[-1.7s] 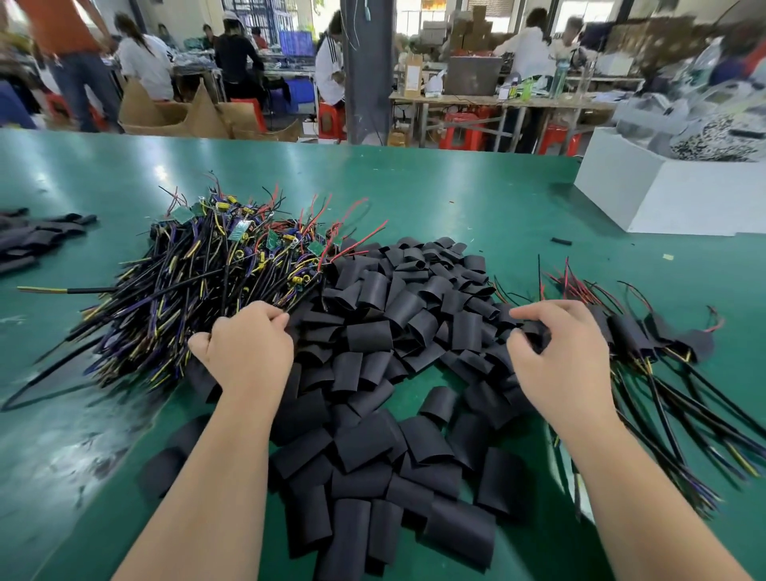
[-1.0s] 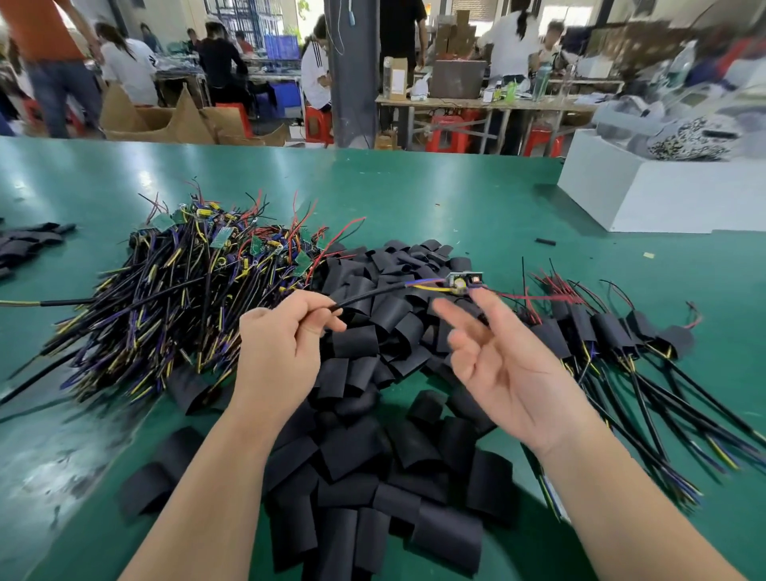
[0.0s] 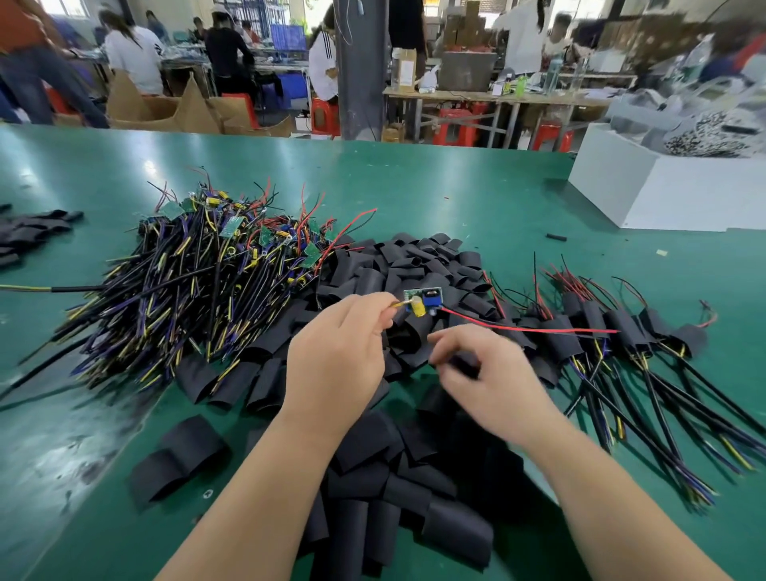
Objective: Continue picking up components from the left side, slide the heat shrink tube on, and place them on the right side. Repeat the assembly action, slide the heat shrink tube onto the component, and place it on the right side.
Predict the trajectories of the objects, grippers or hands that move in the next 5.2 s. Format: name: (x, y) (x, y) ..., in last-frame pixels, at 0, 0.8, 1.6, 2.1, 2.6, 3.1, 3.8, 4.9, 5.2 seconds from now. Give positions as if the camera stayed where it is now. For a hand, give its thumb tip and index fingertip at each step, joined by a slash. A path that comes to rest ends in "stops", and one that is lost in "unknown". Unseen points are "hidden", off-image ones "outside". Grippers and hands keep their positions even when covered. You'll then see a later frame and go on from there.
small circuit board with wires: (423, 301) (381, 292) (387, 300) (395, 317) (401, 315) (431, 339) (434, 337) (548, 330) (578, 341)
black heat shrink tube: hidden (470, 344) (563, 276) (553, 278) (489, 315) (467, 331) (439, 336) (543, 325) (574, 329)
small circuit board with wires: hidden hidden hidden hidden hidden hidden hidden (288, 283) (440, 202)
left hand: (377, 306)/(387, 301) (348, 302)/(361, 307) (354, 309)/(367, 320) (360, 318)/(372, 333) (367, 320)/(378, 335) (400, 347)/(410, 369) (405, 341)/(408, 340) (244, 300)/(248, 298) (310, 290)/(318, 284)
right hand: (444, 360)/(430, 362) (467, 359)/(495, 368) (595, 277)/(569, 273) (582, 280)/(571, 255) (493, 318)/(510, 265) (463, 348)/(461, 305) (425, 354)/(428, 330) (526, 324)/(519, 301) (448, 346)/(449, 300)

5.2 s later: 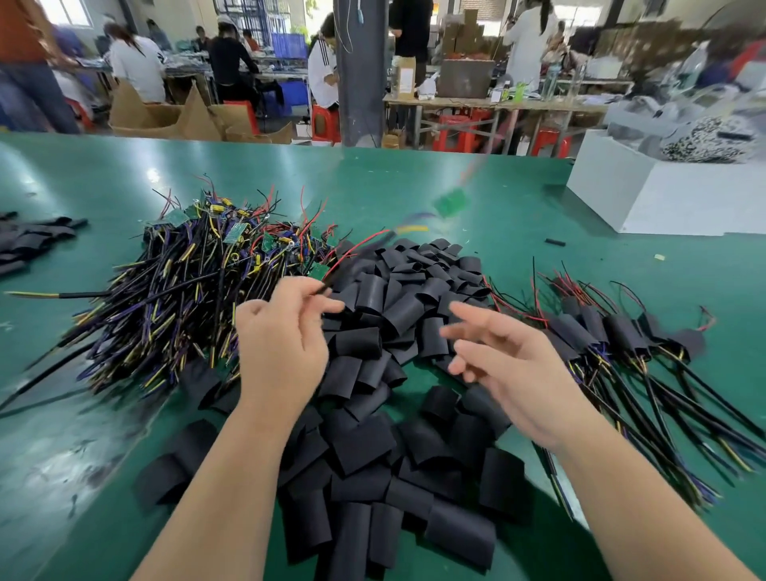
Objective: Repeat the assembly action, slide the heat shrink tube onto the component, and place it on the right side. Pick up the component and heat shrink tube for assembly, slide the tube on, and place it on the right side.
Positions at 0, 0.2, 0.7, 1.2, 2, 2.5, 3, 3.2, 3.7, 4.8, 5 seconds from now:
small circuit board with wires: (440, 208) (516, 316) (442, 342) (416, 333) (392, 320) (392, 324) (393, 330) (393, 332) (398, 332) (444, 354) (439, 345)
black heat shrink tube: hidden hidden hidden hidden (489, 309) (569, 307) (560, 298) (559, 299) (531, 310) (453, 351) (460, 342)
left hand: (313, 295)/(320, 289) (358, 316)/(374, 323) (405, 333)/(419, 300) (384, 337)/(380, 354) (362, 320)/(367, 350) (363, 324)/(374, 353) (360, 333)/(368, 360) (363, 335)/(364, 363) (369, 335)/(370, 363) (422, 352)/(427, 348) (428, 349)/(425, 348)
right hand: (449, 350)/(449, 304) (488, 328)/(491, 272) (451, 332)/(450, 336) (430, 376)/(421, 325) (450, 314)/(467, 328) (599, 292)/(593, 299) (587, 289)/(562, 277) (562, 296)/(559, 273) (531, 303)/(541, 282) (445, 359)/(445, 347) (456, 340)/(453, 336)

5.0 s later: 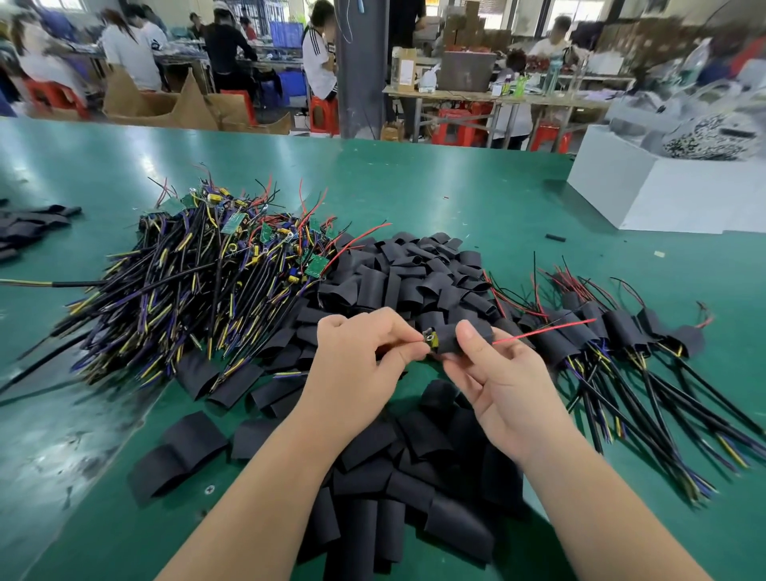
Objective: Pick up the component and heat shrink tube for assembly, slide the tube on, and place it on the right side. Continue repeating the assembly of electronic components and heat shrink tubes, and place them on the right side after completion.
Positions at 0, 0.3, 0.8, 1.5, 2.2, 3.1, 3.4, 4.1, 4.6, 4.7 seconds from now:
small circuit board with wires: (440, 339) (445, 339) (498, 305) (587, 336) hidden hidden hidden hidden hidden hidden
black heat shrink tube: (462, 335) (455, 336) (515, 300) (585, 327) hidden hidden hidden hidden hidden hidden
small circuit board with wires: hidden hidden hidden (323, 251) (440, 335) (420, 329) (408, 319) (392, 306) stops
black heat shrink tube: hidden hidden hidden hidden hidden hidden hidden (491, 322) (593, 280) (591, 280)
left hand: (430, 342)/(427, 342) (425, 350)/(424, 353) (378, 307)/(394, 300) (276, 287)/(279, 288) (425, 343)/(432, 318) (395, 328)/(395, 338) (382, 319)/(388, 327) (362, 309)/(371, 321) stops
right hand: (459, 334)/(455, 330) (450, 342)/(448, 327) (516, 301)/(512, 302) (563, 322)/(550, 306) (460, 335)/(452, 318) (430, 365)/(430, 312) (422, 313)/(446, 323) (473, 303)/(527, 314) (601, 288)/(611, 274) (603, 285)/(606, 274)

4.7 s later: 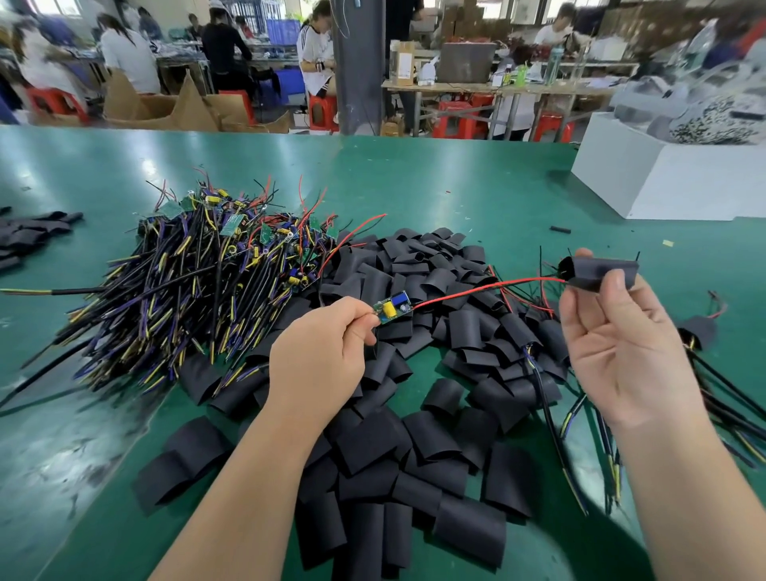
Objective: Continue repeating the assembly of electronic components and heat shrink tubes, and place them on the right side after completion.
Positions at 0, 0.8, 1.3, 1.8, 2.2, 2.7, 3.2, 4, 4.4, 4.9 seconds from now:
small circuit board with wires: (393, 308) (438, 329) (440, 335) (448, 335) (443, 337) (435, 341) (545, 306) (556, 332) hidden hidden
black heat shrink tube: (598, 273) (486, 311) (467, 326) (458, 334) (459, 329) (441, 338) (556, 282) (556, 324) hidden hidden
small circuit board with wires: hidden hidden hidden hidden hidden hidden (299, 278) (309, 267) (334, 277) (412, 247)
left hand: (363, 313)/(372, 325) (409, 333)/(421, 352) (412, 338)/(423, 353) (414, 338)/(422, 355) (420, 348)/(428, 359) (416, 351)/(418, 353) (310, 285)/(319, 299) (305, 275)/(299, 249) (331, 260)/(341, 281) (410, 255)/(440, 260)
right hand: (611, 278)/(613, 267) (487, 325)/(482, 291) (471, 335)/(472, 314) (460, 349)/(456, 315) (472, 324)/(454, 318) (433, 350)/(432, 313) (562, 278)/(556, 288) (545, 326)/(539, 306) (522, 325)/(511, 313) (445, 350)/(470, 264)

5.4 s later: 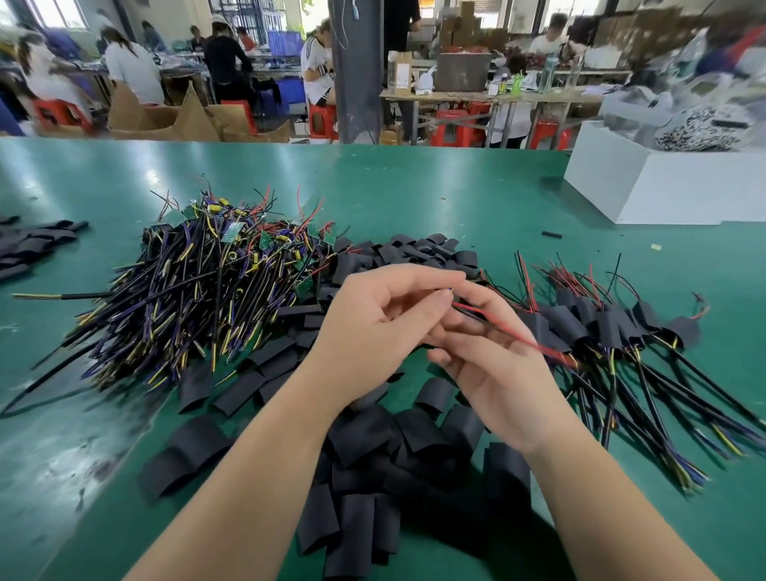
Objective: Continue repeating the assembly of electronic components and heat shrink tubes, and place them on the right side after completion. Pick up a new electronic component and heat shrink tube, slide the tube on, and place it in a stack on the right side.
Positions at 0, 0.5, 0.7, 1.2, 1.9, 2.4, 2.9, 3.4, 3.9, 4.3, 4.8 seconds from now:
small circuit board with wires: (445, 304) (455, 317) (468, 316) (433, 319) (366, 283) (379, 294) (371, 298) (382, 303) (376, 301) (384, 312) (389, 313)
black heat shrink tube: hidden hidden hidden hidden hidden (487, 328) (442, 373) (536, 293) (537, 288) (551, 282) (531, 285)
left hand: (442, 296)/(465, 279) (435, 319)/(416, 270) (412, 304)/(430, 284) (414, 326)/(426, 336) (343, 292)/(360, 297) (357, 299)/(374, 309) (349, 302)/(367, 314) (358, 307)/(375, 323) (352, 306)/(368, 322) (358, 314)/(366, 344) (364, 317)/(372, 350)
right hand: (440, 342)/(439, 289) (435, 327)/(465, 316) (482, 303)/(476, 300) (450, 319)/(437, 295) (393, 405)/(372, 402) (459, 326)/(460, 317) (411, 398)/(412, 326) (567, 283)/(529, 282) (575, 273)/(524, 263) (581, 267)/(523, 255) (563, 276)/(523, 258)

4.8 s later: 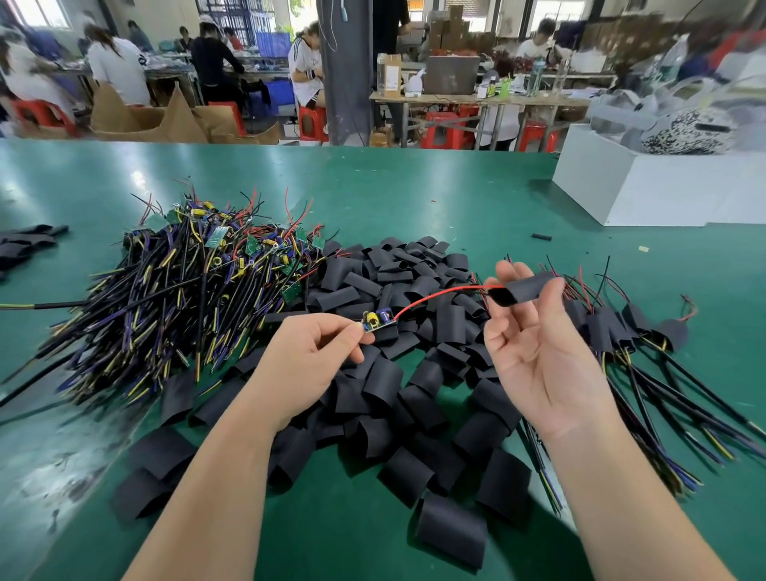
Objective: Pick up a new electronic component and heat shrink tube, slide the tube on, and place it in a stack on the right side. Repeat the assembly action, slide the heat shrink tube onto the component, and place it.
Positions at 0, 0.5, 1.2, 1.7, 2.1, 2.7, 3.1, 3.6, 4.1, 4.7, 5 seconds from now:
small circuit board with wires: (378, 320) (410, 334) (419, 343) (417, 343) (469, 312) (563, 329) hidden hidden hidden hidden hidden
black heat shrink tube: (522, 290) (455, 320) (435, 337) (429, 337) (487, 307) (565, 318) hidden hidden hidden hidden hidden
small circuit board with wires: hidden hidden hidden hidden hidden (269, 282) (277, 275) (432, 331) (422, 335) (401, 327) (389, 323)
black heat shrink tube: hidden hidden hidden hidden hidden hidden hidden hidden hidden (409, 357) (504, 319)
left hand: (353, 324)/(361, 357) (390, 334)/(399, 357) (396, 352)/(407, 367) (400, 354)/(402, 369) (335, 299)/(345, 308) (259, 334)/(247, 331) (229, 299)/(231, 310) (352, 318)/(362, 332) (396, 341)/(392, 323) (365, 336)/(374, 343) (341, 333)/(365, 334)
right hand: (554, 281)/(513, 263) (455, 327)/(457, 308) (433, 341)/(426, 327) (427, 334)/(414, 332) (479, 308)/(480, 299) (540, 330)/(558, 295) (531, 322)/(528, 298) (436, 339)/(435, 303) (426, 337)/(428, 324) (400, 373)/(425, 385) (477, 323)/(504, 341)

